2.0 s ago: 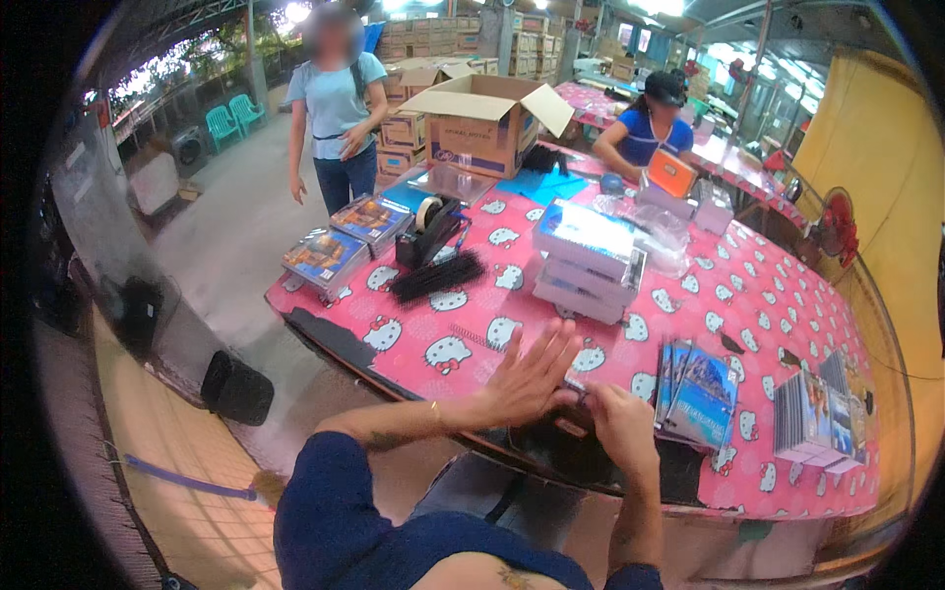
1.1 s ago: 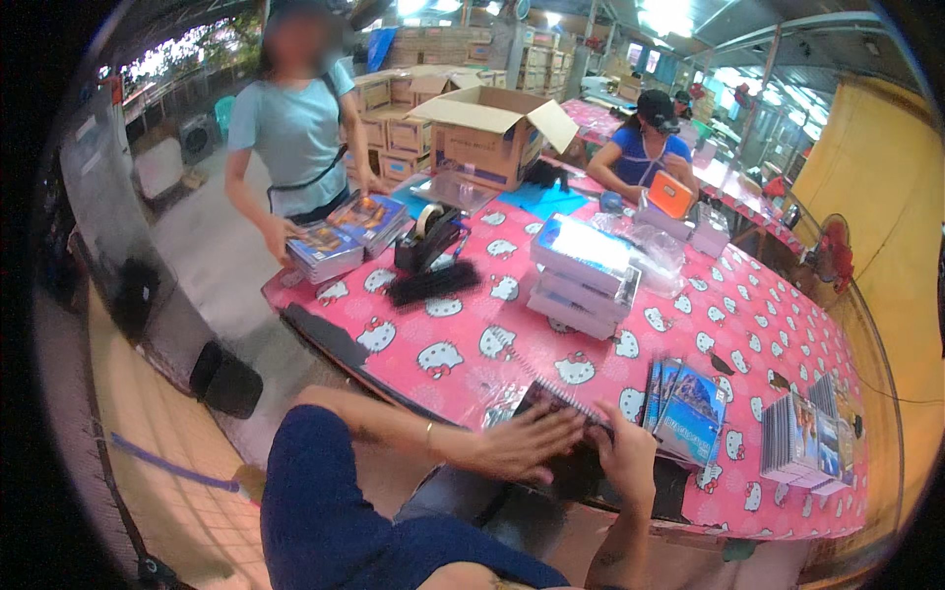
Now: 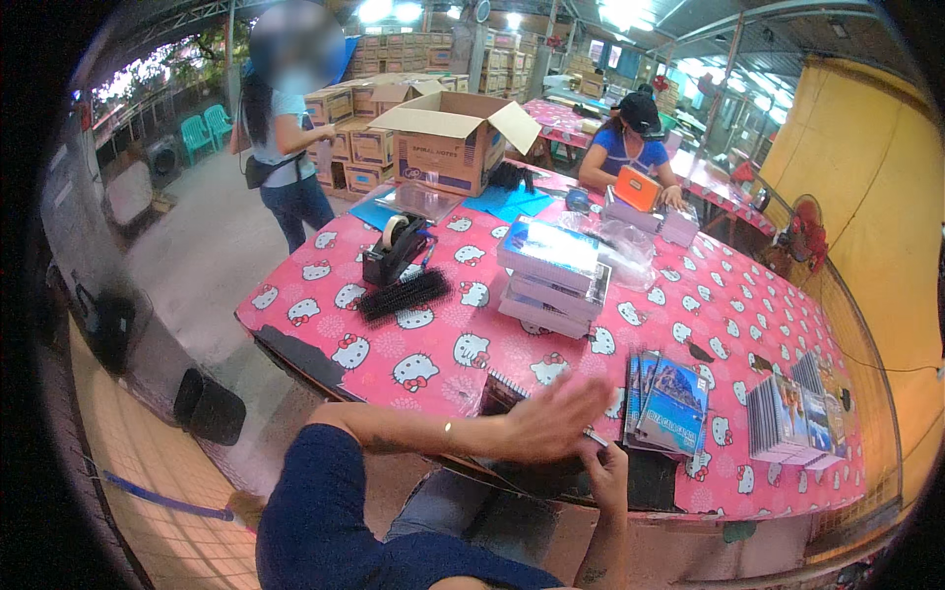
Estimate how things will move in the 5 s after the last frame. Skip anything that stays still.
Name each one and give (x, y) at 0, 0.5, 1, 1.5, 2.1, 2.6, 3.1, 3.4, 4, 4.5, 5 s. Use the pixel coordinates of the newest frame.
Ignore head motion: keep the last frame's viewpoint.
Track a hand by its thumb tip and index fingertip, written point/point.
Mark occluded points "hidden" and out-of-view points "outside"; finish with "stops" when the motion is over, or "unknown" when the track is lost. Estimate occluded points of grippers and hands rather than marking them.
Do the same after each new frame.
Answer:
blue-covered notebook: (543, 417) (533, 422) (534, 422) (547, 420) (684, 417) (679, 405) stops
blue-covered notebook: (549, 251) (549, 251) (549, 251) (549, 251) (561, 247) (610, 412) (567, 433) (561, 425) (573, 429) (574, 422) (576, 421)
black spiral binding coil: (537, 404) (534, 406) (535, 410) (540, 412) (658, 410) (650, 393) stops
black spiral binding coil: hidden hidden hidden hidden hidden hidden hidden hidden hidden (458, 333) (483, 389)
left hand: (574, 475)/(603, 423) (579, 471)/(596, 418) (580, 442)/(585, 432) (571, 445)/(580, 432) (552, 269)/(557, 260) (608, 394)/(631, 384) (566, 430)/(578, 414) (509, 394)/(521, 381) (438, 315)/(429, 310) (482, 328)/(481, 318) (505, 390)/(509, 380)
right hand: (581, 445)/(580, 433) (576, 452)/(578, 438) (599, 449)/(596, 439) (597, 435)/(605, 436) (702, 427)/(722, 408) (613, 451)/(627, 432) (593, 455)/(621, 429) (583, 455)/(614, 435) (594, 452)/(618, 433) (529, 408)/(539, 389) (530, 392)/(535, 389)

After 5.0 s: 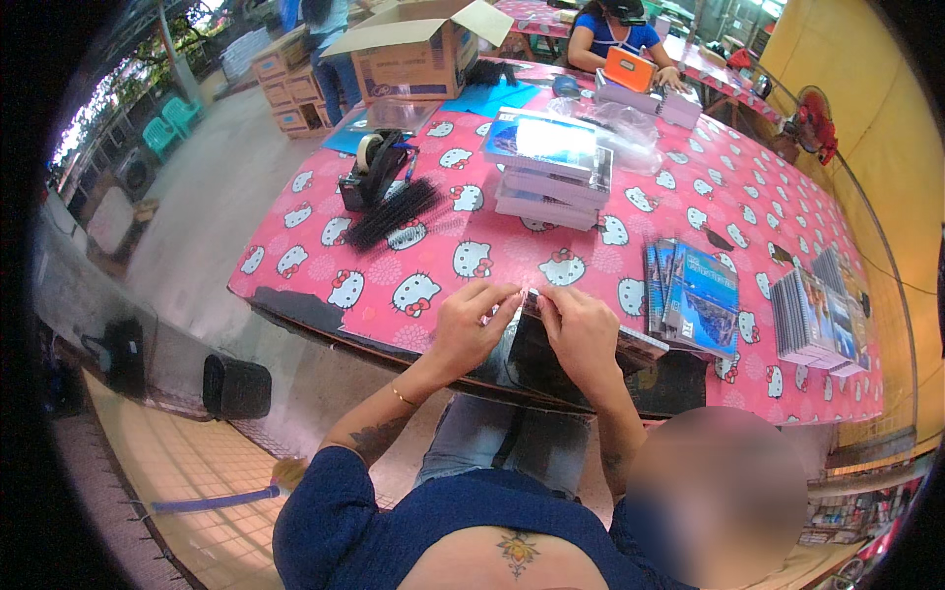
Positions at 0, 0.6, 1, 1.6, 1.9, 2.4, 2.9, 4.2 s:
blue-covered notebook: (596, 327) (597, 326) (592, 323) (585, 330) (581, 327) (580, 330) (565, 326) (567, 326)
black spiral binding coil: (489, 302) (491, 284) (498, 285) (532, 295) (545, 301) (560, 310) (561, 308) (565, 316)
left hand: (514, 300)/(517, 288) (547, 314)/(542, 266) (548, 345)/(542, 282) (549, 368)/(560, 309) (565, 350)/(575, 287) (581, 335)/(597, 273) (573, 380)/(593, 323) (590, 348)/(607, 333)
right hand: (541, 300)/(548, 295) (566, 309)/(566, 291) (575, 321)/(573, 300) (584, 325)/(581, 302) (583, 336)/(592, 293) (608, 344)/(627, 315) (602, 351)/(599, 335) (626, 338)/(635, 333)

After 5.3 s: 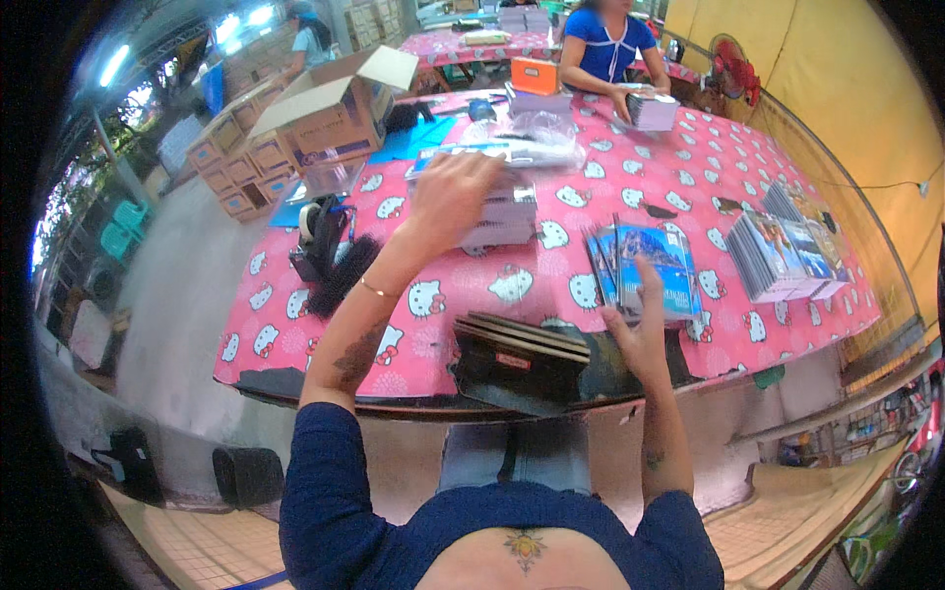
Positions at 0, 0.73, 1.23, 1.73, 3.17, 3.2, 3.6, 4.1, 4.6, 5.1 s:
blue-covered notebook: (656, 273) (656, 273) (655, 269) (623, 265) (641, 266) stops
blue-covered notebook: (461, 165) (533, 336) (518, 328) (518, 328) (527, 325) (527, 326) (519, 328) (515, 329) (517, 334) (530, 329)
black spiral binding coil: (619, 270) (619, 270) (619, 264) (595, 267) (604, 265) stops
black spiral binding coil: hidden hidden hidden (358, 273) (418, 312) (418, 313) (429, 317) (438, 317) (459, 321) (503, 316)
left hand: (488, 181)/(503, 158) (520, 330)/(535, 307) (369, 287)/(359, 277) (382, 265)/(373, 253) (469, 330)/(459, 299) (473, 329)/(461, 294) (488, 336)/(452, 281) (500, 338)/(473, 280) (506, 344)/(494, 287) (530, 350)/(526, 293)
right hand: (605, 307)/(632, 264) (554, 361)/(572, 324) (660, 257)/(689, 241) (614, 262)/(634, 228) (481, 321)/(483, 315) (486, 322)/(488, 316) (501, 331)/(493, 313) (531, 326)/(521, 313) (544, 337)/(538, 320) (567, 344)/(574, 305)

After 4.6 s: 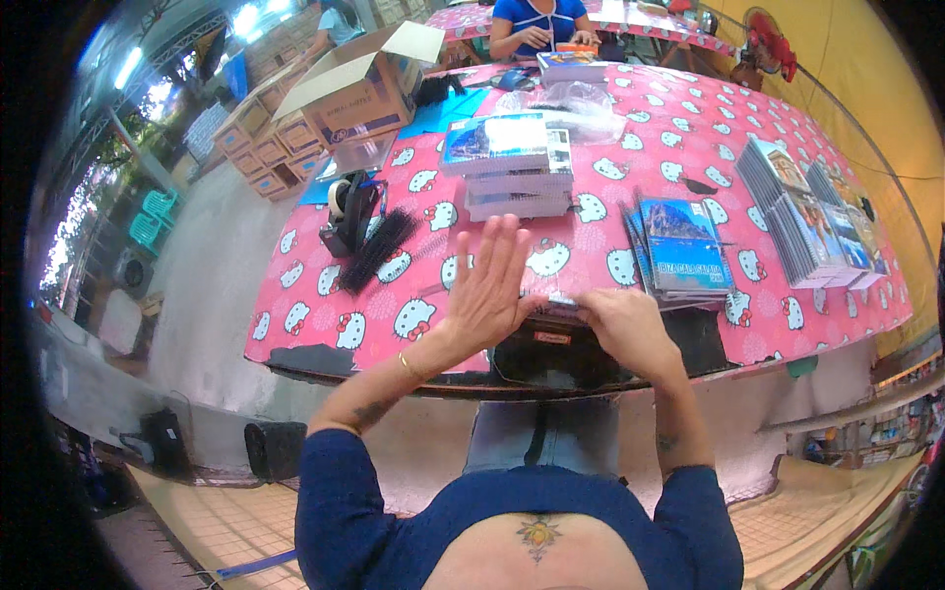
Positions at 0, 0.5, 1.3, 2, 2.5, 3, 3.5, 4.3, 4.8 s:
blue-covered notebook: (555, 311) (568, 306) (543, 303) (543, 307) (566, 309) (689, 229) (683, 240) stops
blue-covered notebook: (495, 140) (495, 140) (495, 140) (495, 140) (495, 140) (495, 140) (492, 137) (597, 284) (580, 292)
black spiral binding coil: (495, 296) (539, 292) (534, 288) (540, 295) (559, 296) (653, 231) (643, 237) stops
left hand: (544, 321)/(532, 261) (568, 328)/(565, 268) (580, 342)/(582, 281) (600, 319)/(602, 283) (572, 304)/(574, 280) (487, 164)/(489, 152) (477, 152)/(482, 142) (593, 260)/(610, 246) (572, 285)/(589, 273)
right hand: (583, 315)/(577, 298) (605, 324)/(614, 283) (595, 324)/(589, 309) (618, 319)/(612, 301) (612, 304)/(623, 284) (716, 241)/(726, 210) (627, 284)/(643, 233) (619, 317)/(622, 300) (597, 330)/(605, 301)

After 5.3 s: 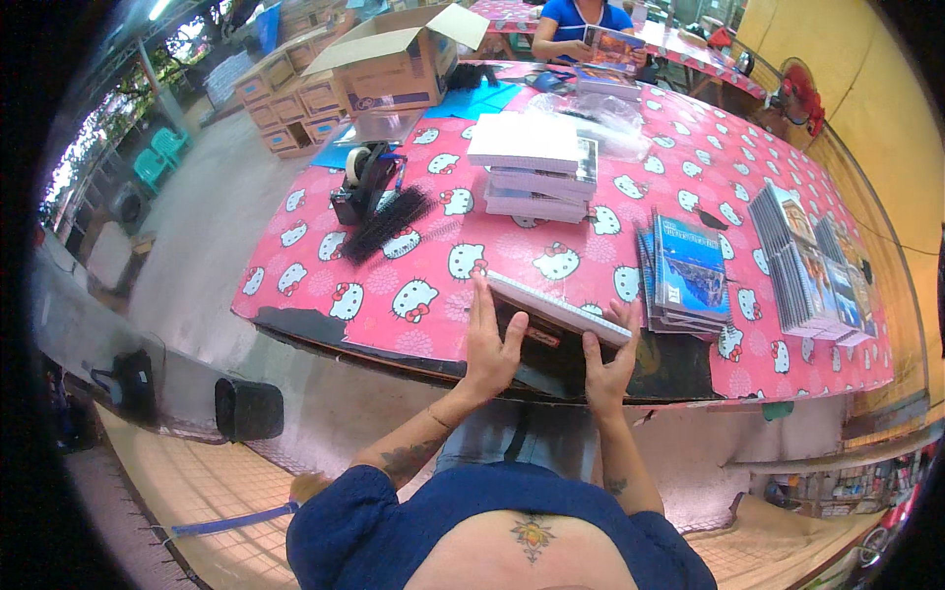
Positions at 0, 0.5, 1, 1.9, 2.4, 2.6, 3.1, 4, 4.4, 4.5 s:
blue-covered notebook: (555, 310) (561, 314) (555, 310) (549, 311) (564, 318) (556, 312) (571, 319) stops
black spiral binding coil: hidden hidden hidden hidden hidden hidden hidden (461, 298) (452, 288) (442, 287)
loose blue printed cover sheet: hidden hidden hidden (479, 81) (526, 142) stops
left hand: (522, 315)/(481, 278) (525, 314)/(514, 275) (547, 333)/(556, 311) (429, 90)/(424, 78) (566, 265)/(570, 226) (557, 336)/(554, 289) (419, 242)/(416, 229) (494, 301)/(495, 284) (500, 295)/(500, 277) (501, 300)/(502, 279)
right hand: (586, 333)/(633, 299) (596, 348)/(632, 316) (596, 347)/(602, 330) (587, 338)/(592, 335) (584, 338)/(613, 309) (582, 340)/(611, 308) (597, 338)/(625, 308) (521, 299)/(521, 288) stops

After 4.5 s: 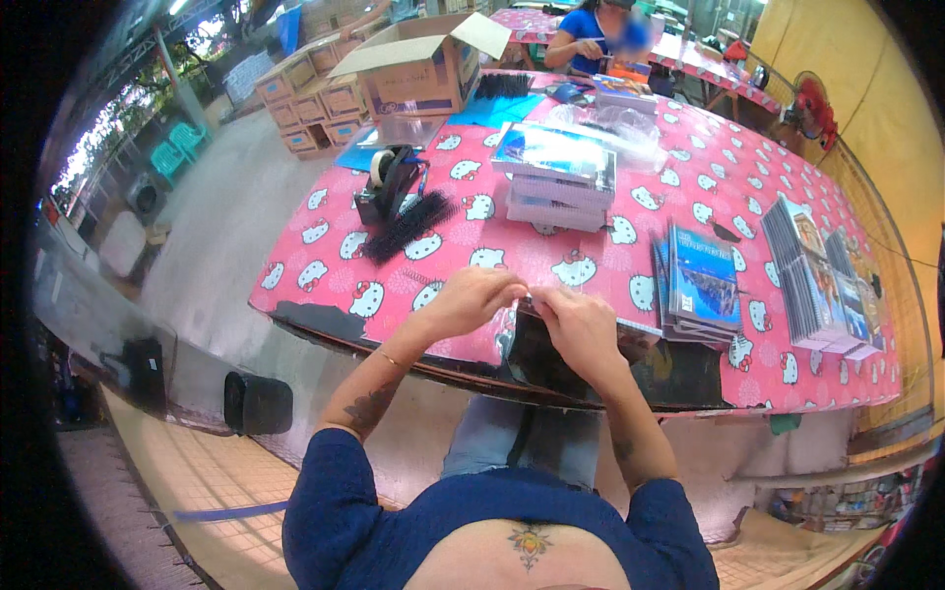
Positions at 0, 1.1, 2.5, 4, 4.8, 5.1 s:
blue-covered notebook: (591, 323) (585, 330) (569, 330) (562, 328) (643, 310) (729, 250)
black spiral binding coil: (465, 288) (523, 302) (539, 305) (560, 316) (600, 280) (717, 242)
left hand: (522, 303)/(524, 283) (568, 380)/(571, 324) (582, 346)/(587, 282) (610, 346)/(617, 319) (634, 345)/(677, 338) (544, 175)/(543, 148)
right hand: (540, 307)/(537, 296) (600, 336)/(590, 315) (601, 351)/(600, 333) (632, 348)/(626, 336) (673, 361)/(706, 329) (733, 305)/(747, 283)

